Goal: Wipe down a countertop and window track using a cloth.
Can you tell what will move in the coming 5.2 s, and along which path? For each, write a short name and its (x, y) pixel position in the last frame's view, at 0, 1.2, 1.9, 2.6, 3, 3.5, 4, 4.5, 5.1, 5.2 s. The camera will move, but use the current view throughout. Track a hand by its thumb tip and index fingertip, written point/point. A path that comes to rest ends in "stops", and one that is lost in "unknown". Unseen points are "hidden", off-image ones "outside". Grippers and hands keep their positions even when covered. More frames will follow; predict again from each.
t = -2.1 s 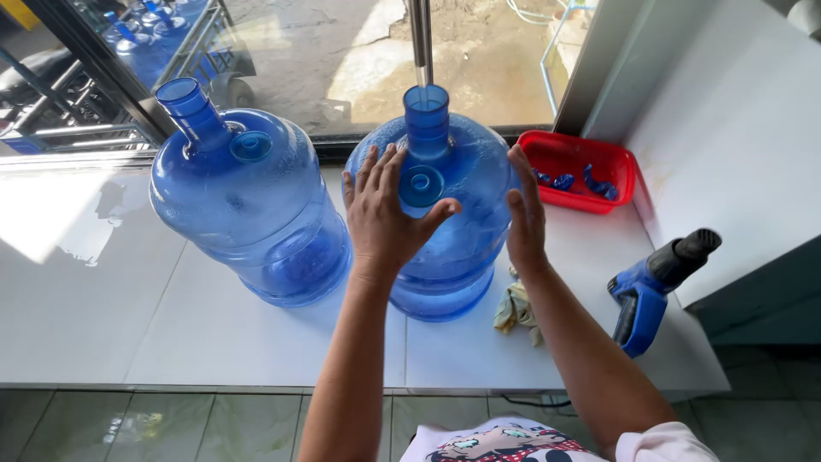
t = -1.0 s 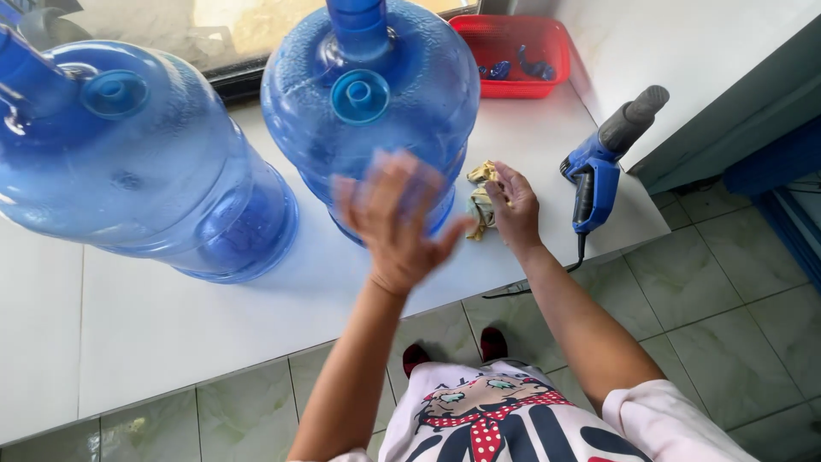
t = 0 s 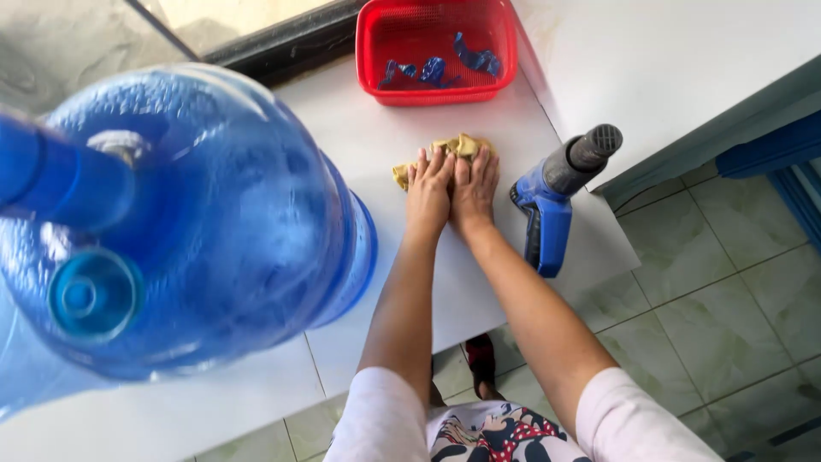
yellow cloth: (446, 159) (271, 328) (96, 356) outside outside outside (4, 207) outside outside outside
left hand: (448, 177)/(456, 153) (273, 361)/(270, 346) (101, 392)/(88, 376) outside outside outside (9, 226)/outside outside outside outside
right hand: (452, 179)/(463, 152) (298, 357)/(276, 342) (125, 392)/(84, 370) outside outside outside (23, 216)/outside outside outside outside

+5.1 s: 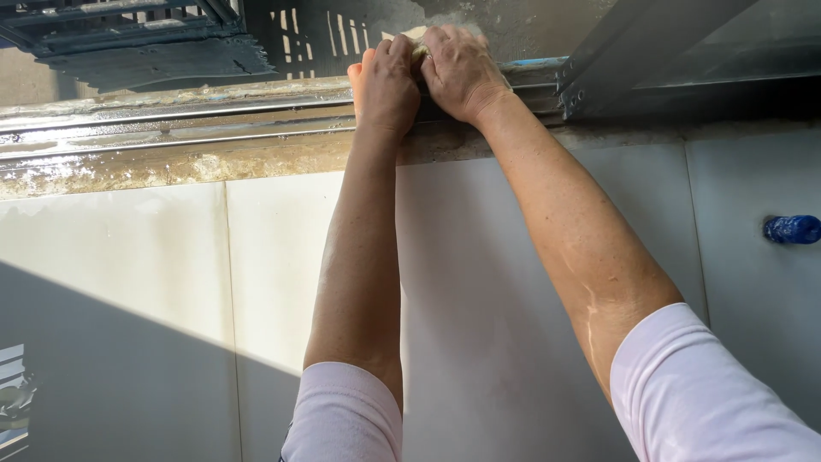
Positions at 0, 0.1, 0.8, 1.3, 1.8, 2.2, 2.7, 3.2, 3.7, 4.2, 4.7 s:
yellow cloth: (419, 46) (419, 46) (481, 159) outside (530, 453) (542, 307) (557, 154) (582, 432) outside (583, 282) (556, 137)
left hand: (414, 61)/(414, 55) (414, 62)/(416, 57) (476, 177)/(470, 123) outside/(548, 413) outside/(520, 448) (532, 338)/(536, 295) (553, 178)/(552, 140) outside/(573, 431) outside (571, 321)/(568, 281) (545, 167)/(546, 127)
right hand: (428, 57)/(430, 45) (429, 54)/(432, 47) (490, 180)/(477, 132) outside/(568, 448) outside (564, 346)/(541, 319) (578, 185)/(564, 159) outside outside (599, 321)/(579, 294) (575, 167)/(554, 134)

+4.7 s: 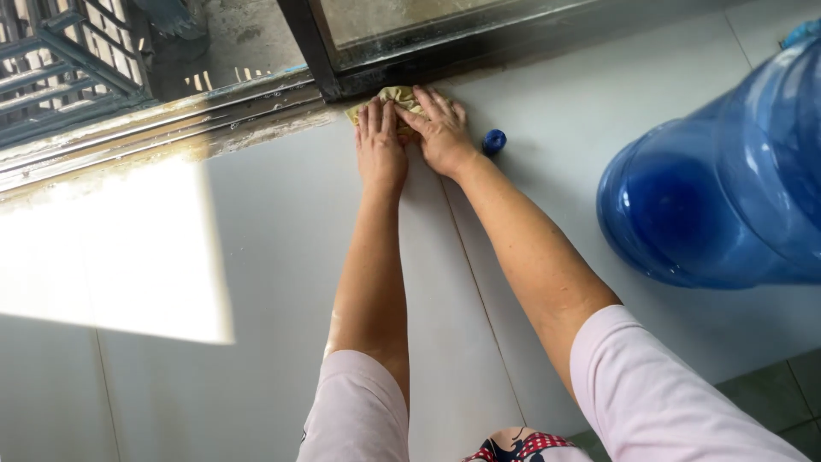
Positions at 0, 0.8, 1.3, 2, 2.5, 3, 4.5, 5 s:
yellow cloth: (398, 109) (362, 417) (307, 345) (201, 336) (207, 435) (205, 261) (260, 191) (229, 81)
left hand: (398, 137)/(386, 103) (352, 459)/(352, 449) (291, 375)/(292, 370) (195, 360)/(186, 352) outside (199, 287)/(195, 275) (276, 219)/(261, 192) (227, 88)/(222, 76)
right hand: (423, 131)/(394, 108) (398, 432)/(363, 431) (332, 357)/(303, 358) (250, 342)/(200, 344) (245, 459)/outside (231, 282)/(193, 279) (295, 211)/(261, 207) (240, 83)/(203, 72)

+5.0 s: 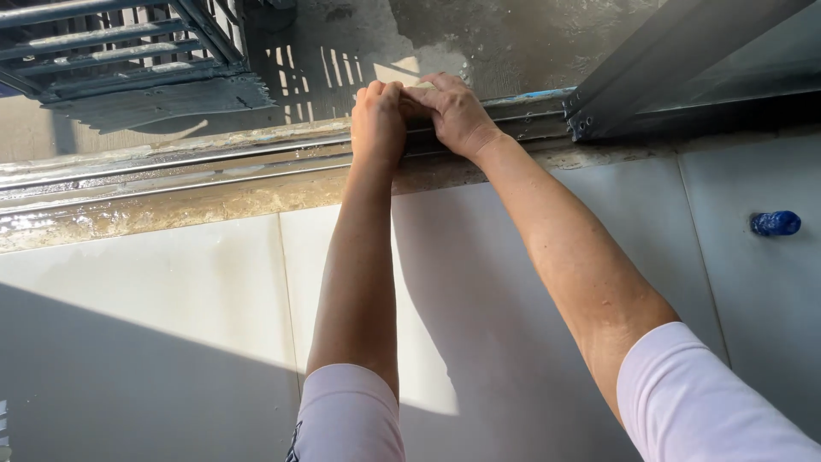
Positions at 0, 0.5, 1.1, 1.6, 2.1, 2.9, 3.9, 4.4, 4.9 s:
yellow cloth: (416, 99) (406, 85) (432, 231) (562, 444) (566, 328) (577, 246) (520, 299) (516, 191) outside
left hand: (405, 106)/(402, 92) (401, 87)/(394, 90) (427, 249)/(415, 232) outside/(549, 432) (559, 358)/(556, 323) (561, 274)/(564, 250) (500, 322)/(502, 294) (501, 217)/(506, 190) outside
right hand: (431, 103)/(399, 86) (415, 78)/(402, 74) (455, 241)/(431, 218) outside (583, 361)/(561, 338) (593, 266)/(572, 253) (525, 318)/(504, 305) (534, 212)/(513, 197) outside

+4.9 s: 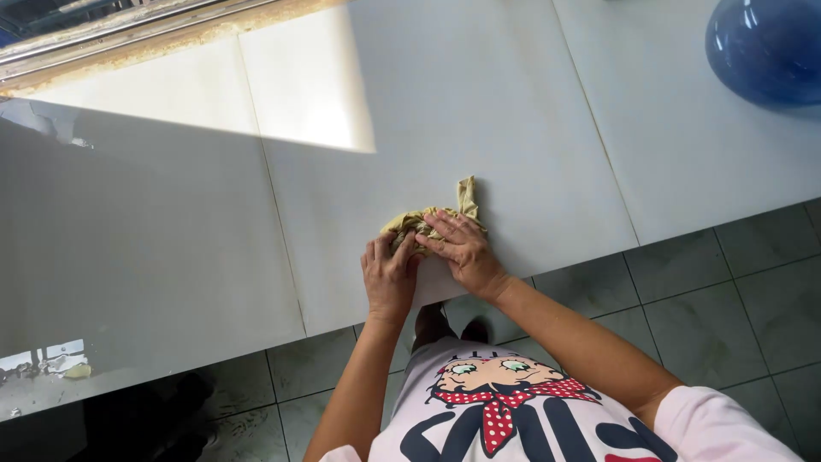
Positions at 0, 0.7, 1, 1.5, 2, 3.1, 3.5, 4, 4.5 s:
yellow cloth: (427, 227) (428, 112) (429, 22) (439, 200) (467, 212) (525, 225) (564, 209) (526, 128) (490, 36)
left hand: (418, 261)/(412, 235) (426, 140)/(416, 114) (418, 46)/(412, 23) (445, 228)/(432, 205) (464, 237)/(461, 215) (522, 253)/(517, 232) (561, 234)/(556, 210) (518, 142)/(516, 119) (495, 64)/(480, 30)
right hand: (443, 250)/(417, 239) (441, 135)/(421, 124) (435, 43)/(419, 31) (464, 217)/(442, 211) (490, 232)/(465, 225) (542, 240)/(524, 235) (583, 229)/(564, 221) (540, 143)/(524, 130) (508, 50)/(487, 40)

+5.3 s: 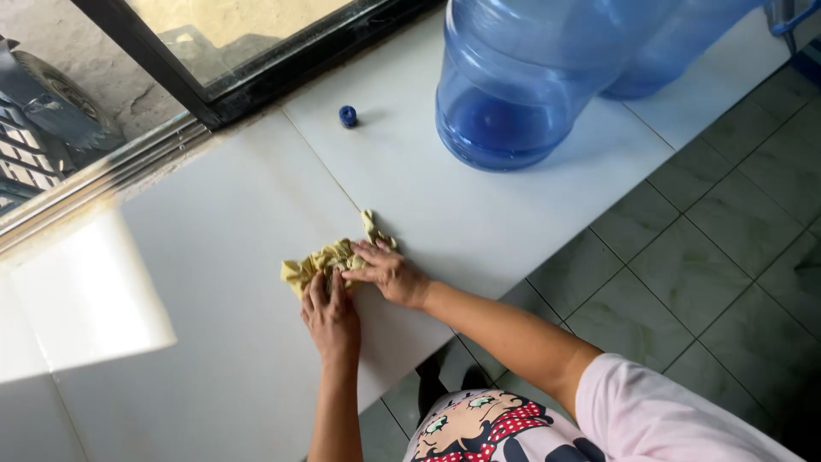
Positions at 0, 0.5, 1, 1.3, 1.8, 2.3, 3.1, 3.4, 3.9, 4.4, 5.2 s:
yellow cloth: (336, 263) (354, 321) (309, 154) (307, 151) (455, 302) (406, 198) (443, 237) (539, 229) (551, 146) (504, 191) (494, 209)
large blue water jug: (545, 64) (545, 64) (545, 64) (545, 64) (545, 64) (545, 64) (545, 64) (545, 64) (545, 64) (468, 71) (431, 81)
left hand: (348, 290)/(335, 271) (364, 351)/(351, 325) (315, 176)/(303, 154) (319, 172)/(309, 151) (469, 333)/(459, 304) (414, 223)/(405, 196) (452, 267)/(444, 242) (553, 255)/(541, 232) (545, 174)/(543, 151) (494, 216)/(493, 192) (496, 245)/(493, 220)
right hand: (371, 269)/(343, 271) (394, 326)/(362, 329) (333, 165)/(309, 160) (332, 158)/(313, 152) (503, 319)/(474, 317) (441, 209)/(413, 202) (490, 252)/(463, 245) (587, 242)/(561, 238) (571, 164)/(550, 151) (524, 211)/(498, 197) (528, 228)/(504, 222)

